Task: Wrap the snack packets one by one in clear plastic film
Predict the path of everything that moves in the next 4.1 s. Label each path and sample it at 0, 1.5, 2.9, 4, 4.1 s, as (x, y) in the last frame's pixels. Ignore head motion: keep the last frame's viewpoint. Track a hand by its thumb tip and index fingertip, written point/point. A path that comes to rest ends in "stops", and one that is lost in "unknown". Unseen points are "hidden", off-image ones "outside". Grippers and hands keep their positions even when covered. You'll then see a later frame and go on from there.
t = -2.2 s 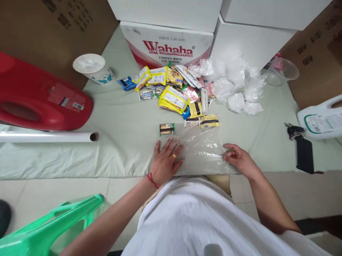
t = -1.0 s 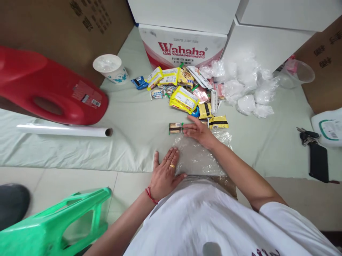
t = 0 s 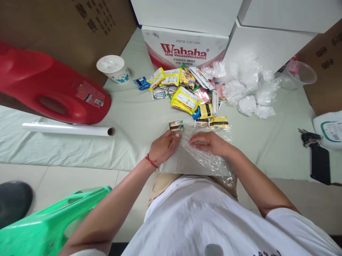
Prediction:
clear plastic film sheet: (207, 153) (198, 152) (196, 149) (191, 151) (191, 150)
yellow and white snack packet: (185, 100) (185, 100) (180, 102) (190, 137) (188, 138)
right hand: (193, 148)/(188, 146) (169, 182)/(161, 171) (183, 114)/(184, 97) (194, 148)/(190, 129) (192, 149)/(188, 131)

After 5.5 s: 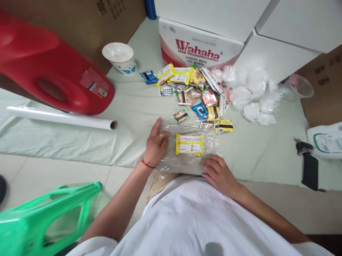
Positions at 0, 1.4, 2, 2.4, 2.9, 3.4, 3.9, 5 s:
clear plastic film sheet: (190, 148) (192, 136) (189, 140) (186, 146) (183, 147) (183, 148) (191, 144) (188, 140)
left hand: (166, 137)/(172, 133) (187, 145)/(193, 139) (187, 145)/(193, 140) (166, 141)/(159, 126) (150, 148)/(147, 153) (167, 154)/(163, 156) (190, 148)/(194, 143) (190, 148)/(193, 144)
right hand: (204, 176)/(197, 169) (203, 120)/(203, 122) (192, 136)/(191, 138) (192, 150)/(190, 152) (193, 155)/(182, 153) (192, 156)/(182, 153) (210, 140)/(202, 139) (194, 138)/(196, 142)

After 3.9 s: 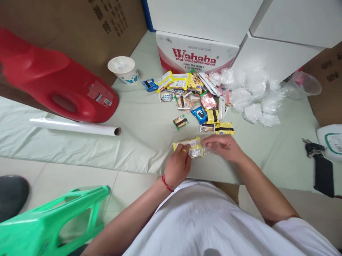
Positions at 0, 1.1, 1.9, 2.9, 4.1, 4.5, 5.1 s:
clear plastic film sheet: (191, 148) (188, 144) (191, 145) (208, 150) hidden (297, 89) (297, 89)
yellow and white snack packet: (188, 148) (186, 144) (190, 145) (208, 150) hidden (297, 89) (297, 89)
clear plastic film sheet: (269, 120) (269, 120) (269, 120) (269, 120) (269, 120) (269, 120) (269, 128)
left hand: (189, 153)/(194, 147) (190, 152)/(193, 148) (185, 153)/(187, 139) (208, 149)/(209, 145) unknown
right hand: (207, 143)/(200, 143) (193, 142)/(195, 146) (188, 159)/(184, 148) (218, 154)/(205, 144) unknown

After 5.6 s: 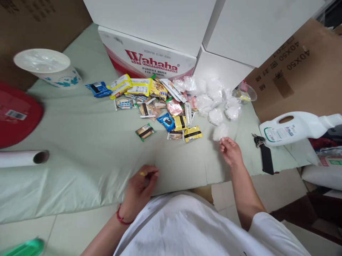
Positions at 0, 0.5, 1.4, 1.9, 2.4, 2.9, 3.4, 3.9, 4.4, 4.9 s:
clear plastic film sheet: (221, 132) (194, 151) (225, 150) (206, 158) (186, 160) (181, 166) (182, 165) (188, 158) (190, 161) (172, 172)
crumpled clear plastic film: hidden (186, 145) (198, 123) (188, 88) stops
left hand: (157, 173)/(158, 173) (188, 151)/(182, 155) (204, 135)/(197, 135) (202, 156)/(196, 155) (178, 155)/(171, 161) (163, 159)/(155, 165) (157, 171)/(158, 170) (168, 156)/(165, 157) (176, 164)/(173, 152) (142, 175)/(141, 165)
right hand: (221, 139)/(220, 141) (207, 154)/(206, 156) (232, 156)/(233, 160) (223, 161)/(220, 164) (195, 164)/(199, 150) (194, 154)/(196, 158) (199, 153)/(200, 155) (203, 148)/(205, 151) (206, 149)/(208, 152) (202, 148)/(203, 151)

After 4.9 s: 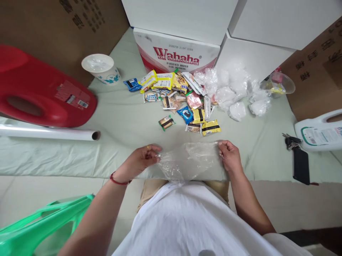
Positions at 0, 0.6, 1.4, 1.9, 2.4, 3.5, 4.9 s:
clear plastic film sheet: (188, 161) (199, 149) (193, 146) (186, 151) (193, 159) (185, 157) (185, 152)
left hand: (162, 159)/(161, 150) (208, 162)/(195, 144) (161, 141)/(160, 144) (163, 135)/(166, 145) unknown
right hand: (219, 142)/(219, 145) (216, 138)/(216, 141) (215, 134)/(217, 133) (211, 141)/(206, 139) (179, 149)/(176, 149) (169, 121)/(170, 123) (216, 132)/(213, 117)

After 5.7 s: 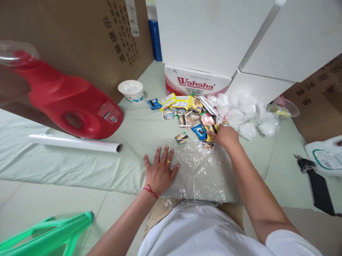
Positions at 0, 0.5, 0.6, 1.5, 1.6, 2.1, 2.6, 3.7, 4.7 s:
clear plastic film sheet: (199, 171) (199, 171) (197, 170) (194, 172) (194, 172) (194, 171) stops
yellow packet with black stripe: (213, 130) (216, 130) (221, 130) (190, 166) (191, 166) (186, 166) (189, 167) (187, 168) (193, 168)
yellow packet with black stripe: (210, 130) (213, 131) (218, 131) (190, 168) (191, 168) (186, 168) (189, 169) (187, 169) (193, 170)
right hand: (208, 131)/(217, 131) (213, 135)/(219, 129) (216, 138)/(221, 127) (191, 174)/(188, 159) (192, 172)/(188, 159) (190, 172)/(185, 157) (217, 193)/(208, 186) (188, 176)/(185, 156) (225, 201)/(213, 194)

